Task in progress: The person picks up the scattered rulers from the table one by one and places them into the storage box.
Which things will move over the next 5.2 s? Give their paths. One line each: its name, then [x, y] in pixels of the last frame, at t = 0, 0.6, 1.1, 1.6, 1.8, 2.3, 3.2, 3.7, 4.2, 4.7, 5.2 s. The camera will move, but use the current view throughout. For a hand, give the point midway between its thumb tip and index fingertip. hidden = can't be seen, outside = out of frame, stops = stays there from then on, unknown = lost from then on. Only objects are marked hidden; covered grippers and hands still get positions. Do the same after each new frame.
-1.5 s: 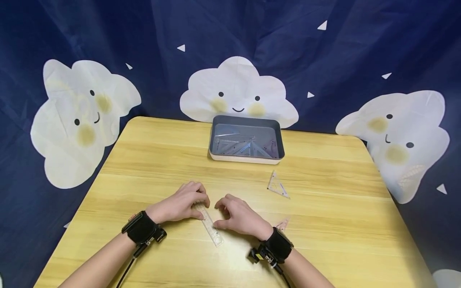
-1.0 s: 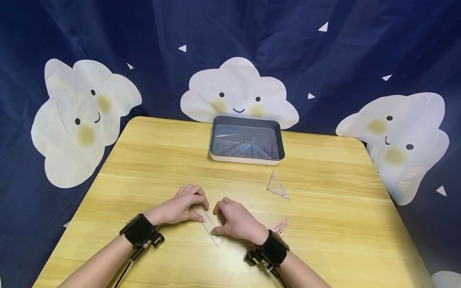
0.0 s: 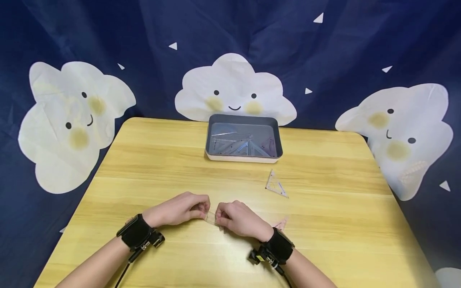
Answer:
clear straight ruler: [212, 218] [222, 202] [229, 194] [235, 189] [236, 187] [241, 175] [244, 163] [247, 158] [248, 150] [251, 147] [250, 143]
left hand: [207, 215] [215, 203] [222, 196] [228, 190] [230, 187] [234, 174] [235, 165] [235, 161] [236, 149] [238, 146] [237, 142]
right hand: [216, 222] [228, 204] [237, 201] [242, 193] [244, 191] [249, 178] [252, 167] [255, 162] [259, 153] [262, 150] [261, 147]

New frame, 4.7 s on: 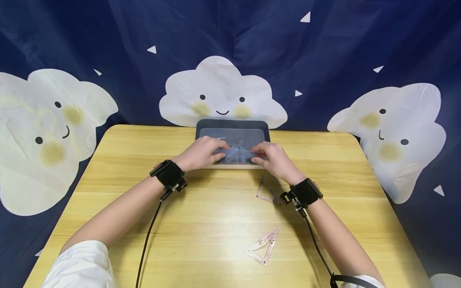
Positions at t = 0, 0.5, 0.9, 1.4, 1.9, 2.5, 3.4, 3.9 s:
clear straight ruler: [240, 154] [239, 149] [240, 147] [240, 142] [242, 139] [241, 135] stops
left hand: [226, 153] [226, 149] [226, 147] [227, 141] [224, 139] [223, 133] [225, 130] [228, 134]
right hand: [252, 156] [251, 153] [253, 149] [253, 144] [256, 142] [255, 138] stops

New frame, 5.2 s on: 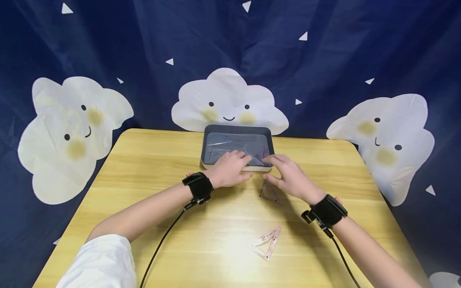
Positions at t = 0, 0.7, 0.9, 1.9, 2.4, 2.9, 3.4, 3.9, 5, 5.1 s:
pink triangle ruler: [267, 244] [267, 244] [267, 244] [267, 243] [262, 238] [257, 222] [257, 199] [253, 188] [248, 166] [248, 165]
left hand: [252, 167] [266, 208] [267, 226] [263, 248] [258, 244] [254, 221] [255, 196] [252, 183] [240, 163] [240, 162]
right hand: [263, 169] [274, 212] [273, 226] [273, 244] [268, 245] [263, 229] [264, 203] [259, 189] [259, 159] [259, 158]

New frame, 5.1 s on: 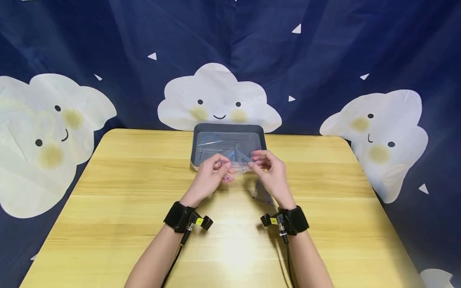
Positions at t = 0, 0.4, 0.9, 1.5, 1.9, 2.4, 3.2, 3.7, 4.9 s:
pink triangle ruler: [240, 167] [242, 157] [244, 151] [245, 144] [243, 141] [245, 139] [245, 140] [246, 144] [246, 144]
left hand: [231, 165] [231, 152] [236, 152] [236, 144] [235, 142] [237, 139] [238, 142] [241, 141] [262, 181]
right hand: [251, 159] [253, 153] [249, 151] [251, 143] [253, 140] [255, 140] [254, 139] [260, 139] [272, 181]

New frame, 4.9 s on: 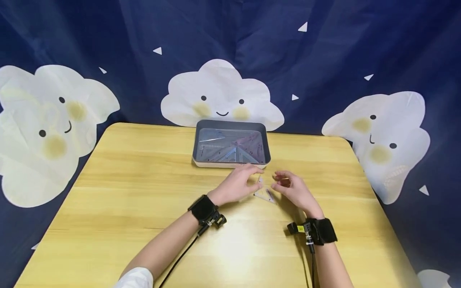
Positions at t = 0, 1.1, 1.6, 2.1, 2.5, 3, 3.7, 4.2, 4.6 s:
pale blue triangle ruler: [264, 192] [263, 189] [263, 189] [262, 190] [263, 191] [262, 180] [255, 169] stops
left hand: [264, 178] [261, 188] [263, 183] [262, 187] [261, 189] [260, 178] [253, 164] stops
right hand: [273, 179] [266, 195] [267, 198] [265, 197] [264, 195] [264, 181] [267, 173] stops

